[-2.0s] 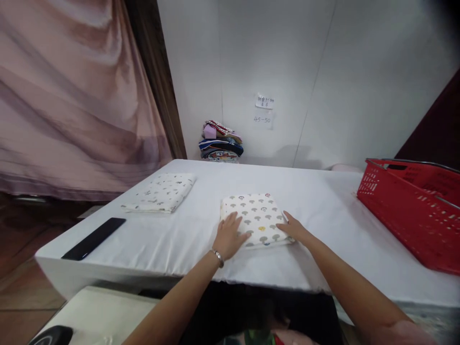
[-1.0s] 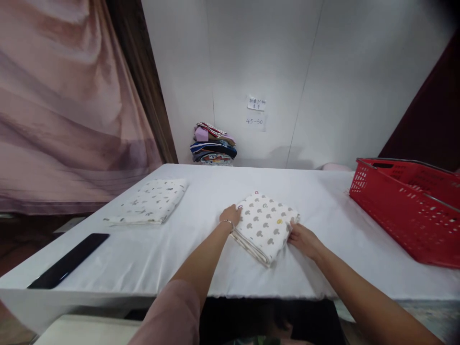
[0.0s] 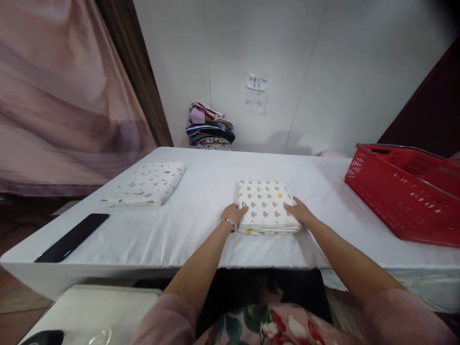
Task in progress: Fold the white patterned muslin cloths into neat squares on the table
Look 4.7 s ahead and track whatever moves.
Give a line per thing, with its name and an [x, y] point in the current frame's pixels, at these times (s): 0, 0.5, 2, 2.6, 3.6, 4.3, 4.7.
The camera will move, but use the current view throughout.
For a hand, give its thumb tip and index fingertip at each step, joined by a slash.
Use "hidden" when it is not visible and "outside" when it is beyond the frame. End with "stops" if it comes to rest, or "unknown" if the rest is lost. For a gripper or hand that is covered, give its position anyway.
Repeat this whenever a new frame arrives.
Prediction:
left hand: [247, 207]/[240, 212] [255, 225]/[255, 219] [256, 223]/[256, 228] [258, 222]/[256, 226] [265, 226]/[266, 228] [265, 224]/[266, 228] [263, 230]/[268, 228]
right hand: [284, 204]/[294, 197] [282, 225]/[276, 221] [283, 226]/[277, 224] [283, 225]/[278, 224] [282, 224]/[277, 222] [278, 226]/[274, 223] [282, 230]/[275, 227]

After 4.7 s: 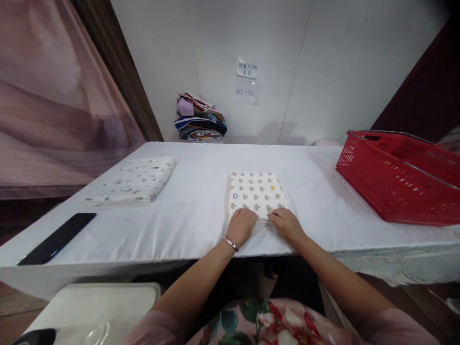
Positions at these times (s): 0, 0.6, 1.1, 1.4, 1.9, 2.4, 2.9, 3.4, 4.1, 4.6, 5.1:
left hand: [254, 221]/[259, 219] [252, 216]/[251, 220] [244, 212]/[247, 199] [243, 212]/[246, 199] [241, 208]/[243, 196] [239, 194]/[232, 196] [249, 195]/[250, 201] [247, 197]/[249, 202] [257, 193]/[251, 200] [254, 187]/[256, 197] [255, 192]/[255, 195]
right hand: [273, 219]/[266, 217] [269, 210]/[263, 209] [250, 216]/[247, 205] [261, 192]/[260, 184] [266, 191]/[266, 182] [275, 194]/[285, 188] [281, 190]/[289, 183] [280, 186]/[284, 177] [261, 191]/[262, 178] [254, 208]/[256, 181] [262, 200]/[258, 181]

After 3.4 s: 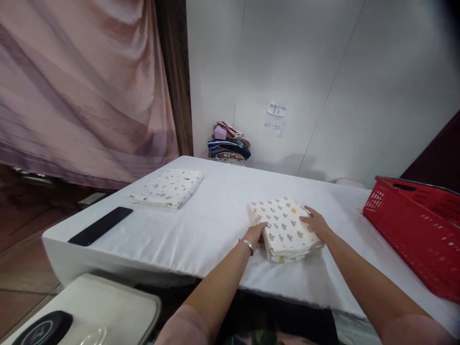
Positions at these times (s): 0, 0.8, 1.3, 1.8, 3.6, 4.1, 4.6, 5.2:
folded white muslin cloth with grey and yellow motifs: [285, 228] [277, 225] [279, 225] [279, 220] hidden hidden [277, 226] [278, 224]
left hand: [267, 222]/[268, 228] [279, 220]/[270, 227] [278, 214]/[277, 225] [278, 219]/[275, 222] [249, 233]/[252, 234] [249, 234]/[252, 234] [248, 232]/[252, 232] [250, 229]/[253, 231]
right hand: [300, 218]/[305, 209] [283, 219]/[284, 206] [275, 235]/[278, 208] [283, 228]/[279, 209] unknown

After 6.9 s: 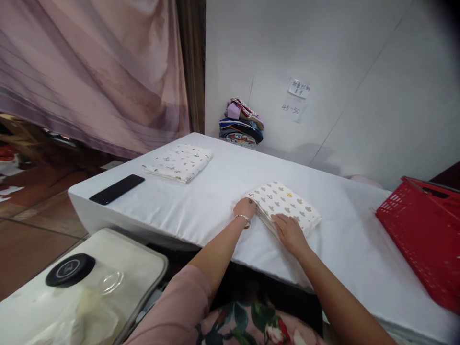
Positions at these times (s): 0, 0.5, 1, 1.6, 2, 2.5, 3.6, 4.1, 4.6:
left hand: [254, 203]/[253, 206] [252, 203]/[253, 206] [251, 203]/[249, 204] [251, 204]/[249, 205] [251, 204]/[249, 206] [250, 204]/[249, 207] [252, 202]/[254, 200] [254, 201]/[253, 200] [253, 200]/[252, 195]
right hand: [279, 225]/[271, 217] [279, 228]/[269, 219] [275, 229]/[272, 217] [282, 206]/[283, 199] [265, 205]/[264, 197] [260, 200]/[259, 193] [276, 213]/[275, 203] [297, 201]/[300, 194] [298, 206]/[306, 205]

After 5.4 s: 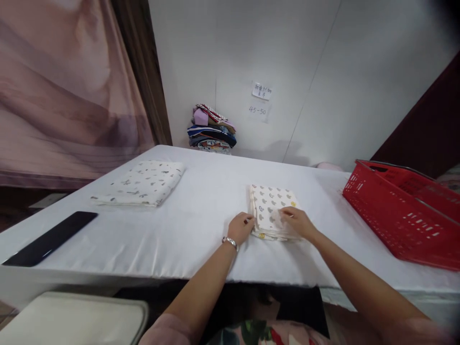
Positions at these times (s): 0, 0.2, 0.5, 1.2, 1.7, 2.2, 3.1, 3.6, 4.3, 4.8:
left hand: [253, 220]/[255, 220] [256, 225]/[257, 223] [256, 226]/[255, 228] [255, 219]/[253, 223] [256, 206]/[253, 209] [254, 206]/[252, 211] [255, 200]/[253, 203] stops
right hand: [283, 215]/[281, 213] [260, 232]/[259, 221] [262, 220]/[260, 222] [269, 218]/[265, 222] [280, 213]/[280, 205] unknown

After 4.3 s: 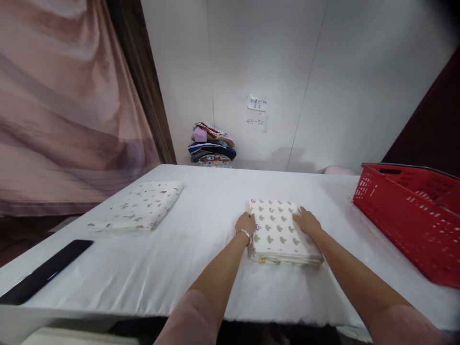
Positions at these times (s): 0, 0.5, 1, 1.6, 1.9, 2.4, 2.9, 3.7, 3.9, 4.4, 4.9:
folded white muslin cloth with grey and yellow motifs: [280, 231] [278, 230] [281, 231] [278, 233] [275, 233] [256, 226] [262, 223] [262, 225] [262, 225] [262, 225] [261, 229]
left hand: [253, 214]/[252, 219] [253, 215]/[252, 220] [259, 218]/[251, 220] [258, 219]/[258, 226] [260, 226]/[258, 230] [249, 221]/[247, 226] [251, 230]/[249, 233] [246, 223]/[244, 225] unknown
right hand: [294, 213]/[299, 207] [266, 215]/[267, 207] unknown

